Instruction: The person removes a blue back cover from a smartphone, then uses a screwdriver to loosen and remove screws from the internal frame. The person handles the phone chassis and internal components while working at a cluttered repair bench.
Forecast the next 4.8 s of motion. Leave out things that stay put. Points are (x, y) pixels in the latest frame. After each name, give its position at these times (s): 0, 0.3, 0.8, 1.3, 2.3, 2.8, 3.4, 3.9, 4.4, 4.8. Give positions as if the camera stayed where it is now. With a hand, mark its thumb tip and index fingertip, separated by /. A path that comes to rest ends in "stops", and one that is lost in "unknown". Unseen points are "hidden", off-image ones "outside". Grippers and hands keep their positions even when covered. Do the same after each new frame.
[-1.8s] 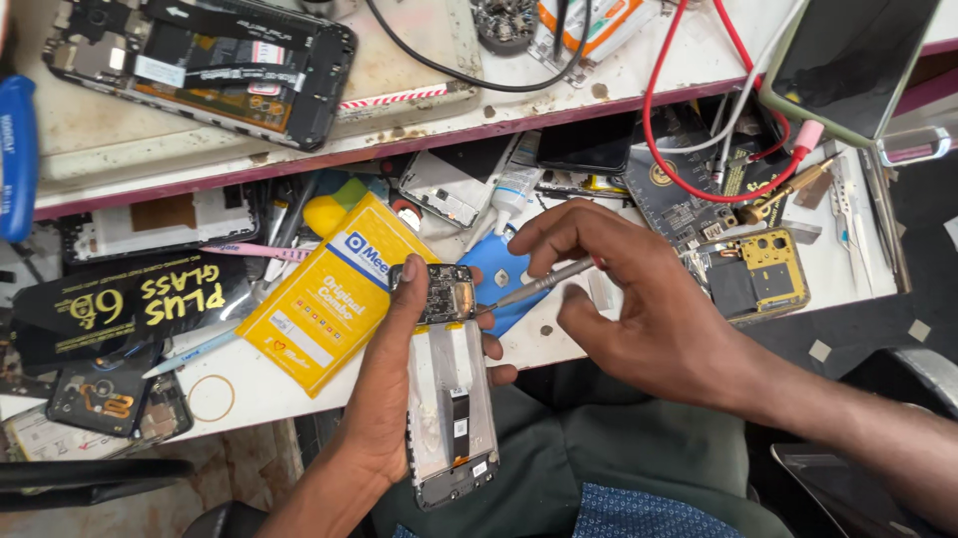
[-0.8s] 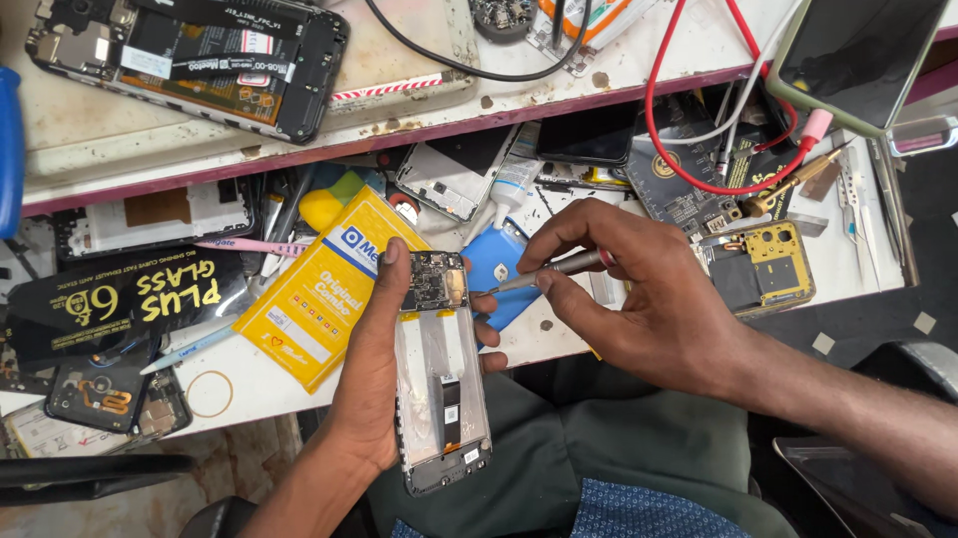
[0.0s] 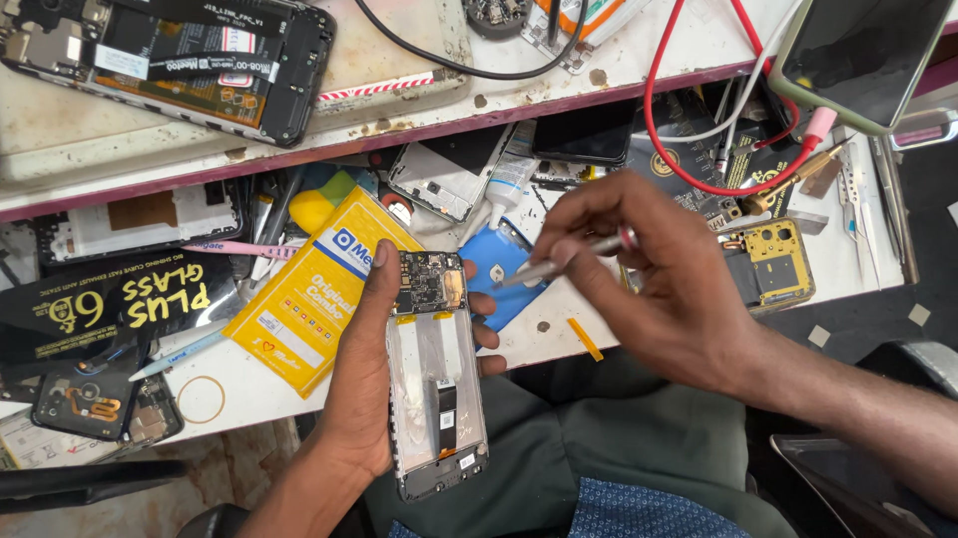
opened smartphone chassis with cracked screen: (436, 374) (438, 371) (440, 376) (438, 376) (433, 372) (460, 379) (460, 363) (461, 355) (396, 397) (435, 375)
silver precision screwdriver with red cap: (561, 262) (568, 256) (545, 265) (565, 245) (571, 232) (572, 223) (571, 221) (572, 213) (574, 229) (581, 228)
left hand: (373, 250)/(470, 273) (380, 252)/(472, 273) (391, 253)/(480, 282) (389, 253)/(476, 284) (372, 254)/(471, 271) (432, 284)/(452, 273) (403, 270)/(439, 261) (395, 261)/(438, 266) (407, 310)/(447, 295) (336, 250)/(484, 264)
right hand: (568, 255)/(564, 228) (577, 224)/(571, 201) (549, 242)/(549, 217) (574, 207)/(574, 200) (568, 227)/(580, 199) (570, 215)/(585, 190) (569, 212)/(583, 187) (564, 221)/(586, 179) (585, 210)/(627, 183) (592, 218)/(633, 197)

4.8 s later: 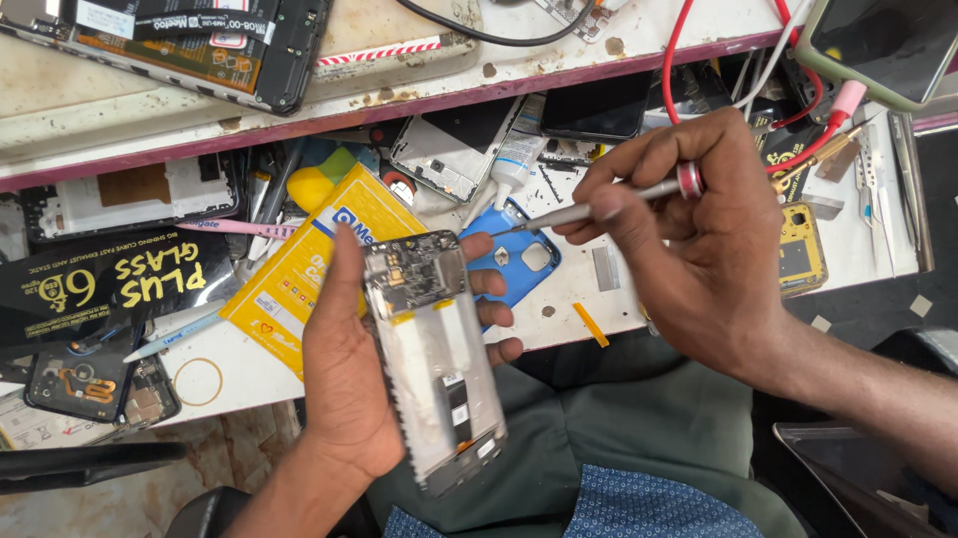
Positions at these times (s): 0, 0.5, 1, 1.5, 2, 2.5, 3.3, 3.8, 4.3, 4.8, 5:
opened smartphone chassis with cracked screen: (436, 362) (447, 361) (447, 364) (461, 374) (464, 391) (465, 388) (460, 388) (461, 388) (466, 390) (461, 381) (459, 384)
silver precision screwdriver with red cap: (593, 206) (605, 227) (598, 232) (579, 252) (572, 235) (580, 226) (580, 239) (576, 240) (590, 247) (579, 222) (580, 227)
left hand: (330, 230)/(487, 245) (353, 235)/(505, 232) (355, 236)/(504, 231) (383, 241)/(512, 251) (391, 247)/(524, 262) (390, 242)/(527, 267) (379, 240)/(514, 264) (380, 241)/(515, 261) stops
right hand: (604, 196)/(650, 173) (602, 227)/(679, 201) (592, 238)/(660, 208) (565, 273)/(588, 253) (562, 255)/(571, 210) (588, 239)/(588, 196) (574, 242)/(595, 212) (566, 248)/(595, 214) (557, 242)/(609, 219) (584, 245)/(587, 199) (573, 226)/(592, 192)

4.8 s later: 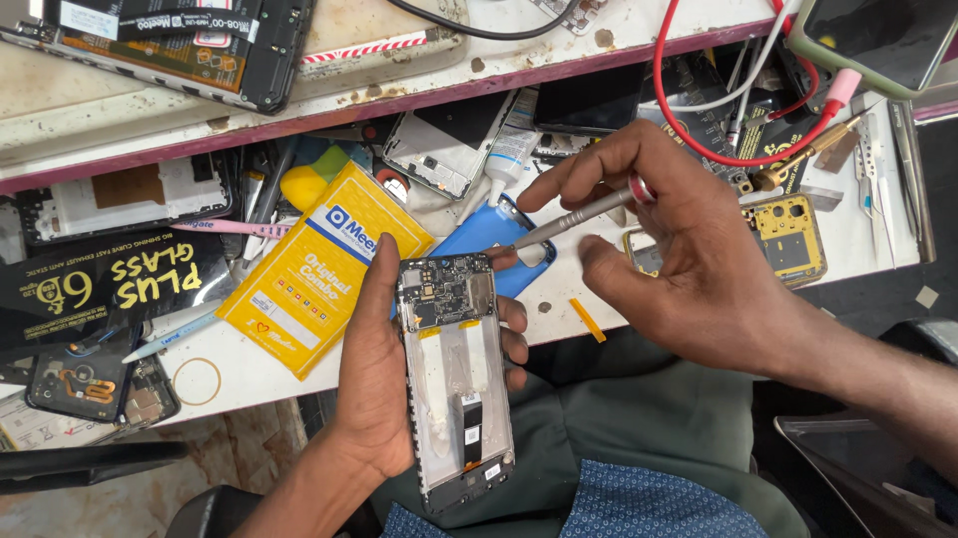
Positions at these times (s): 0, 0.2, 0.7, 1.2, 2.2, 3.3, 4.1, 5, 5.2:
silver precision screwdriver with red cap: (570, 221) (572, 225) (551, 248) (549, 240) (567, 296) (539, 293) (542, 291) (547, 285) (552, 273)
left hand: (374, 240)/(513, 260) (380, 241)/(514, 262) (358, 240)/(488, 258) (356, 239)/(478, 258) (368, 238)/(513, 246) (374, 245)/(510, 264) (375, 243)/(509, 270) (365, 243)/(496, 260) (360, 244)/(488, 261)
right hand: (576, 244)/(578, 198) (565, 225)/(583, 191) (541, 252)/(554, 216) (545, 247)/(557, 216) (546, 306)/(574, 269) (542, 323)/(528, 265) (565, 318)/(529, 272) (551, 310)/(541, 266) (560, 295)/(551, 250)

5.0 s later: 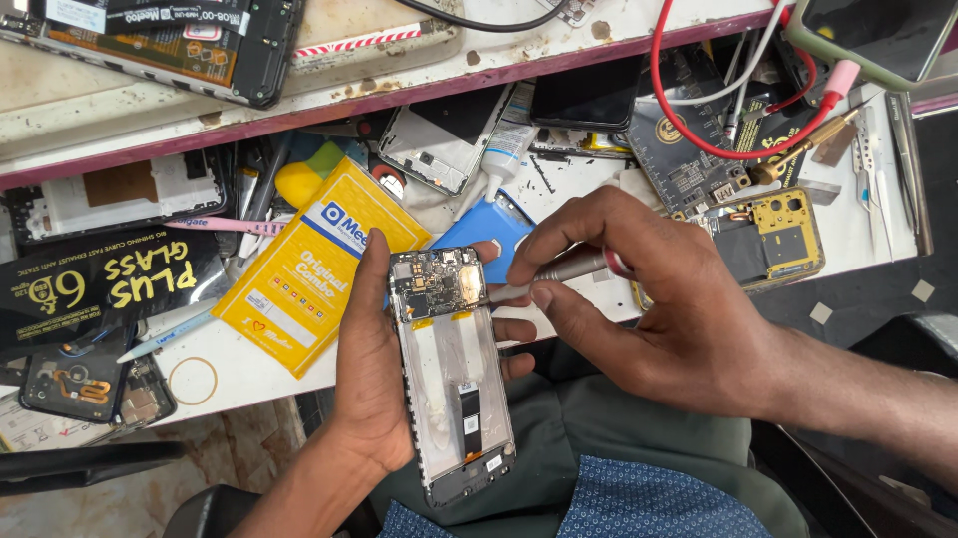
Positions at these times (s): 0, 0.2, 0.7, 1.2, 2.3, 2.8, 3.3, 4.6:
opened smartphone chassis with cracked screen: (452, 377) (448, 374) (449, 374) (448, 374) (461, 380) (466, 384) (476, 398) (472, 393)
silver precision screwdriver with red cap: (546, 279) (551, 267) (545, 248) (546, 243) (540, 294) (549, 300) (537, 301) (550, 292)
left hand: (361, 239)/(494, 254) (356, 239)/(486, 256) (361, 239)/(493, 254) (362, 241)/(488, 257) (375, 243)/(516, 261) (384, 251)/(513, 268) (397, 255)/(526, 287) (394, 255)/(518, 277)
right hand: (550, 305)/(540, 260) (559, 289)/(550, 243) (547, 267)/(538, 227) (548, 261)/(542, 219) (546, 320)/(533, 277) (540, 326)/(547, 306) (540, 344)/(521, 286) (546, 310)/(539, 270)

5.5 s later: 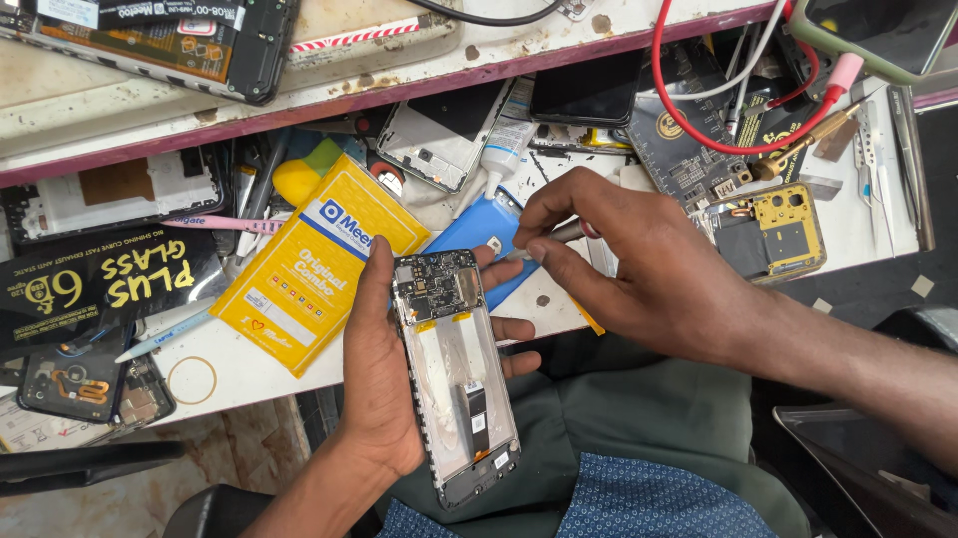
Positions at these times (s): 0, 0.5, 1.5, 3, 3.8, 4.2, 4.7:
opened smartphone chassis with cracked screen: (455, 377) (454, 378) (473, 390) (484, 409) (473, 396) (480, 405) (491, 416)
silver precision screwdriver with red cap: (546, 242) (551, 237) (586, 266) (577, 248) (575, 246) (572, 264) (548, 270)
left hand: (366, 246)/(494, 247) (367, 247)/(487, 249) (398, 249)/(544, 272) (426, 262)/(553, 285) (401, 255)/(514, 267) (425, 263)/(535, 288) (451, 275)/(550, 335)
right hand: (535, 255)/(536, 222) (548, 248)/(548, 214) (569, 282)/(597, 242) (605, 273)/(560, 223) (578, 261)/(575, 218) (552, 285)/(535, 255) (541, 321)/(528, 296)

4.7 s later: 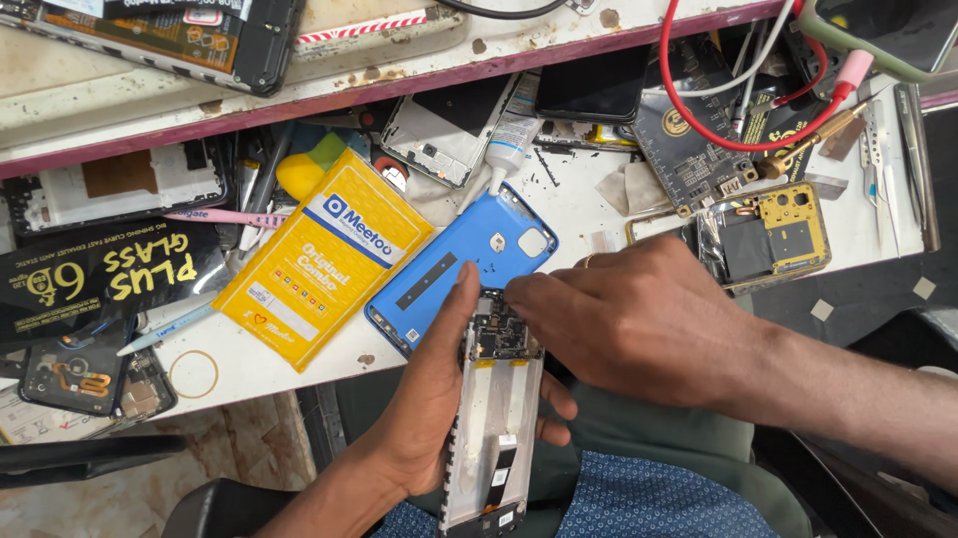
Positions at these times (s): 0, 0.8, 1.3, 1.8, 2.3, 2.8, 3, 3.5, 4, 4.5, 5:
opened smartphone chassis with cracked screen: (494, 417) (419, 383) (439, 366) (492, 388) (491, 387) (499, 398) (506, 406) (502, 404) (499, 401) (487, 393) (468, 383)
silver precision screwdriver with red cap: (554, 270) (523, 277) (605, 235) (631, 291) (620, 297) (603, 274) (609, 264) (623, 254) (620, 250) (611, 237) (586, 229)
left hand: (455, 274)/(555, 336) (357, 237)/(455, 262) (369, 220)/(495, 238) (435, 238)/(580, 290) (432, 236)/(572, 278) (440, 242)/(572, 278) (455, 249)/(584, 296) (454, 246)/(586, 289) (456, 243)/(584, 291) (428, 242)/(546, 266) (399, 238)/(510, 250)
right hand: (546, 321)/(533, 296) (520, 289)/(512, 266) (590, 185)/(590, 175) (588, 315)/(662, 265) (584, 316)/(650, 276) (609, 315)/(615, 279) (581, 291)/(605, 226) (608, 259)/(621, 222) (609, 261)/(617, 216) (608, 244)/(617, 205) (578, 237)/(586, 208)

